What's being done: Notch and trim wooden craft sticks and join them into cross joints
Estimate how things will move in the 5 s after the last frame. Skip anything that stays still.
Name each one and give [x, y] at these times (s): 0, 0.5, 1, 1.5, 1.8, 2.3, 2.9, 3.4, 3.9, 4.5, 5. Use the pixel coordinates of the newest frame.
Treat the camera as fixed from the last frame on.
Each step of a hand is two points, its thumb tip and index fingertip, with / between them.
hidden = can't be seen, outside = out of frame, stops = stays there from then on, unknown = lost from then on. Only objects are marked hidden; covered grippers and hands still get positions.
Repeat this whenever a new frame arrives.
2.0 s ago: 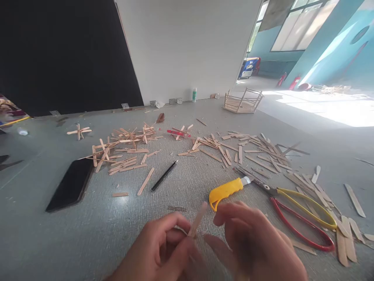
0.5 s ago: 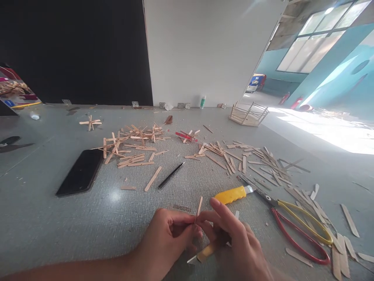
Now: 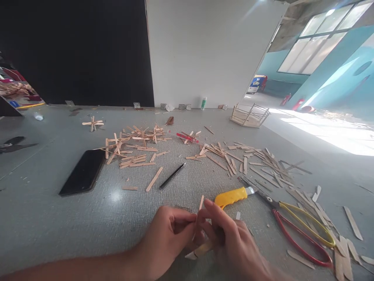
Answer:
notched wooden craft stick: [199, 214] [208, 218] [207, 230] [213, 224] [213, 226] [212, 227] [205, 232] [207, 227] [204, 231] [208, 235] [211, 235]
gold-handled craft knife: [203, 249] [236, 233] [245, 245] [246, 222] [248, 221] [244, 214] [241, 231] [231, 233] [223, 239] [232, 271] [236, 273]
left hand: [211, 224]/[214, 241] [209, 225]/[210, 225] [205, 230]/[201, 228] [213, 222]/[203, 224] [211, 228]/[202, 228] [216, 234]/[201, 226] [206, 234]/[198, 227] [209, 230]/[209, 235] [217, 238]/[219, 241] [224, 241]/[224, 244] [234, 239]/[229, 242]
right hand: [211, 223]/[208, 202] [208, 218]/[209, 217] [216, 227]/[211, 237] [217, 216]/[214, 223] [221, 213]/[216, 221] [220, 215]/[215, 222] [214, 225]/[210, 231] [212, 228]/[205, 227] [211, 236]/[202, 234] [221, 237]/[209, 237] [221, 236]/[212, 233]

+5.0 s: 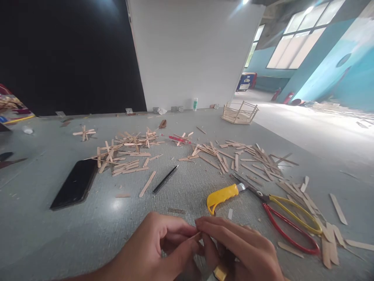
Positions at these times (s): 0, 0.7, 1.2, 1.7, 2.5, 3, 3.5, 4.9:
notched wooden craft stick: [198, 235] [202, 220] [208, 230] [207, 232] [185, 210] stops
gold-handled craft knife: [221, 269] [242, 248] hidden hidden [210, 220] [210, 221] [210, 221] hidden
left hand: [215, 237]/[216, 240] [198, 219]/[199, 226] [199, 225]/[191, 235] [197, 223]/[196, 238] [185, 205]/[178, 223] stops
right hand: [209, 235]/[199, 232] [217, 221]/[208, 211] [224, 227]/[217, 225] [223, 227]/[216, 223] [208, 220]/[195, 209] [208, 220]/[195, 211] [208, 220]/[195, 211] [205, 225]/[192, 210]

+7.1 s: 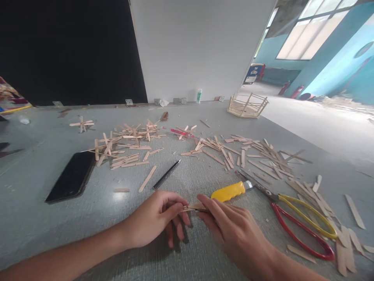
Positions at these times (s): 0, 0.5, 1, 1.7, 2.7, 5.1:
notched wooden craft stick: [193, 208] [196, 225] [195, 233] [199, 224] [202, 225] [210, 244]
gold-handled craft knife: [209, 214] hidden hidden [222, 238] [236, 269] [223, 233]
left hand: [191, 204]/[190, 213] [202, 230]/[195, 238] [202, 231]/[188, 257] [202, 218]/[194, 248] [218, 245]/[211, 270] unknown
right hand: [204, 213]/[197, 202] [213, 225]/[202, 221] [210, 236]/[198, 233] [204, 227]/[201, 227] [216, 236]/[223, 221] [206, 257]/[207, 252]

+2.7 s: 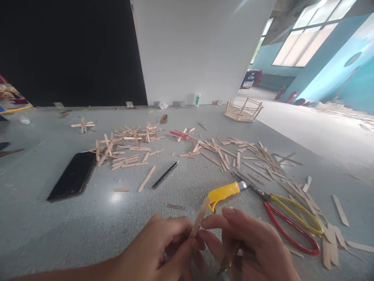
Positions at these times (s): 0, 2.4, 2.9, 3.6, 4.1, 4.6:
notched wooden craft stick: [199, 219] [205, 236] [207, 234] [180, 186] stops
gold-handled craft knife: [228, 258] [217, 226] [213, 229] [212, 202] [190, 200] [190, 200]
right hand: [211, 231]/[218, 215] [201, 245]/[203, 244] [192, 245]/[204, 243] [214, 202]/[202, 196] [209, 223]/[195, 196] [211, 221]/[196, 196]

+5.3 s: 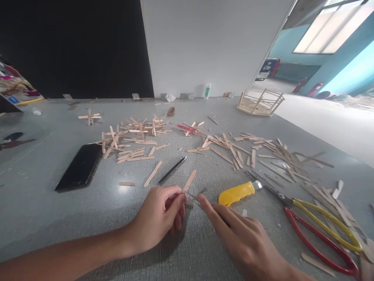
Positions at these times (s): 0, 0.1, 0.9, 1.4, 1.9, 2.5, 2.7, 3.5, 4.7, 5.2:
notched wooden craft stick: [188, 184] [188, 184] [186, 187] [187, 182] [198, 199] [185, 183] [187, 183] [191, 187] [184, 180] [182, 182]
gold-handled craft knife: [198, 200] [198, 200] [195, 200] [231, 194] [225, 181] [198, 199] [199, 200] [199, 200] [201, 211] [201, 209]
left hand: [190, 195]/[183, 216] [190, 194]/[183, 216] [187, 197]/[180, 216] [186, 192]/[181, 216] [199, 203]/[190, 221] [186, 193]/[187, 211] [186, 194]/[187, 213] [187, 196]/[181, 218] [182, 192]/[182, 216] [180, 195]/[177, 221]
right hand: [222, 225]/[210, 197] [221, 225]/[210, 198] [228, 226]/[197, 197] [220, 190]/[205, 177] [215, 186]/[214, 181] [224, 222]/[203, 198] [226, 223]/[203, 199] [226, 222]/[198, 198] [208, 223]/[186, 204] unknown

